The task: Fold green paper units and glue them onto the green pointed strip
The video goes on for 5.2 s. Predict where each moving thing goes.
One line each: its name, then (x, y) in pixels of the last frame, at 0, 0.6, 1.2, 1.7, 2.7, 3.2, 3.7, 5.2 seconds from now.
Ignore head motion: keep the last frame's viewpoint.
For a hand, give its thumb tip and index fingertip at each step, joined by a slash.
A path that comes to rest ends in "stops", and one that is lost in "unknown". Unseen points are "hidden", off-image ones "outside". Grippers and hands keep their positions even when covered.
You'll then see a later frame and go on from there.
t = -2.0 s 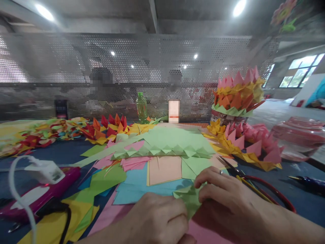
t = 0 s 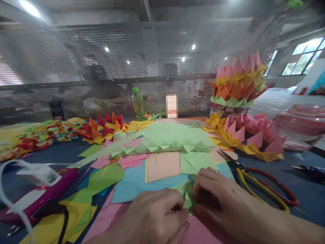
green folded paper unit: (187, 194) (188, 192) (188, 192) (188, 192) (186, 191) (185, 195) (185, 192) (184, 201)
left hand: (184, 216)/(182, 230) (189, 220)/(193, 214) (189, 219)/(190, 217) (188, 221)/(193, 218) (196, 231)/(195, 212) unknown
right hand: (198, 204)/(203, 207) (204, 197)/(197, 206) (204, 208)/(198, 208) (198, 194)/(201, 202) (200, 202)/(200, 201) (201, 203)/(200, 203) (199, 203)/(198, 202) (204, 204)/(185, 206)

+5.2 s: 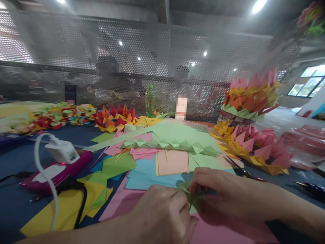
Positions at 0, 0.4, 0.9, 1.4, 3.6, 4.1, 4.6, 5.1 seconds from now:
green folded paper unit: (193, 197) (191, 195) (190, 193) (191, 191) (196, 198) (199, 199) (196, 193) (192, 193)
left hand: (191, 220)/(182, 222) (190, 219)/(183, 218) (190, 225)/(182, 226) (193, 224)/(189, 222) (201, 228)/(188, 224) (188, 214)/(191, 219) (187, 206)/(193, 212) (184, 218)/(188, 225)
right hand: (212, 202)/(194, 202) (207, 204)/(197, 207) (207, 202)/(202, 211) (208, 205)/(204, 218) (206, 200)/(191, 190) (216, 198)/(203, 199) (205, 210)/(209, 217) (206, 202)/(203, 211)

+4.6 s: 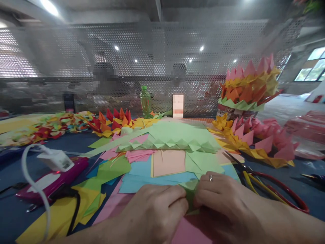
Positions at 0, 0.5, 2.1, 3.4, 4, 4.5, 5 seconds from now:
left hand: (179, 208)/(187, 213) (177, 221)/(182, 228) (182, 227)/(179, 231) (185, 232)/(186, 230) (187, 239)/(180, 235) outside/(180, 236) unknown
right hand: (200, 211)/(204, 219) (202, 202)/(198, 213) (202, 208)/(193, 214) (203, 212)/(200, 222) (201, 212)/(215, 229) (204, 221)/(221, 234) (204, 215)/(227, 233)

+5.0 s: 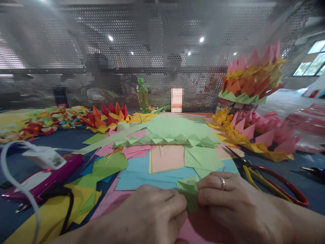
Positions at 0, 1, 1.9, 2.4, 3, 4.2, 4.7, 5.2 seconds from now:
green folded paper unit: (190, 192) (193, 197) (190, 206) (190, 196) (189, 197) (186, 194) (187, 195) (186, 193)
right hand: (204, 211)/(228, 229) (214, 194)/(197, 198) (203, 213)/(200, 217) (201, 201)/(202, 213) (201, 216)/(201, 214) (200, 205)/(195, 218) (205, 203)/(200, 221) (209, 205)/(200, 223)

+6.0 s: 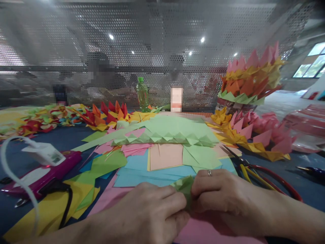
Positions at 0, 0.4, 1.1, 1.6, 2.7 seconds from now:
left hand: (181, 223)/(183, 230) (177, 227)/(182, 232) (190, 223)/(185, 223) (178, 226)/(180, 240) (169, 216)/(172, 229)
right hand: (208, 205)/(194, 219) (207, 211)/(208, 224) (201, 212)/(213, 228) (204, 215)/(212, 228) (203, 187)/(201, 201)

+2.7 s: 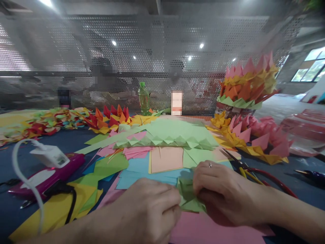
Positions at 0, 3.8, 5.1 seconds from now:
left hand: (170, 217)/(173, 230) (182, 225)/(183, 232) (176, 223)/(184, 234)
right hand: (203, 190)/(201, 203) (206, 215)/(215, 225) (211, 197)/(189, 195)

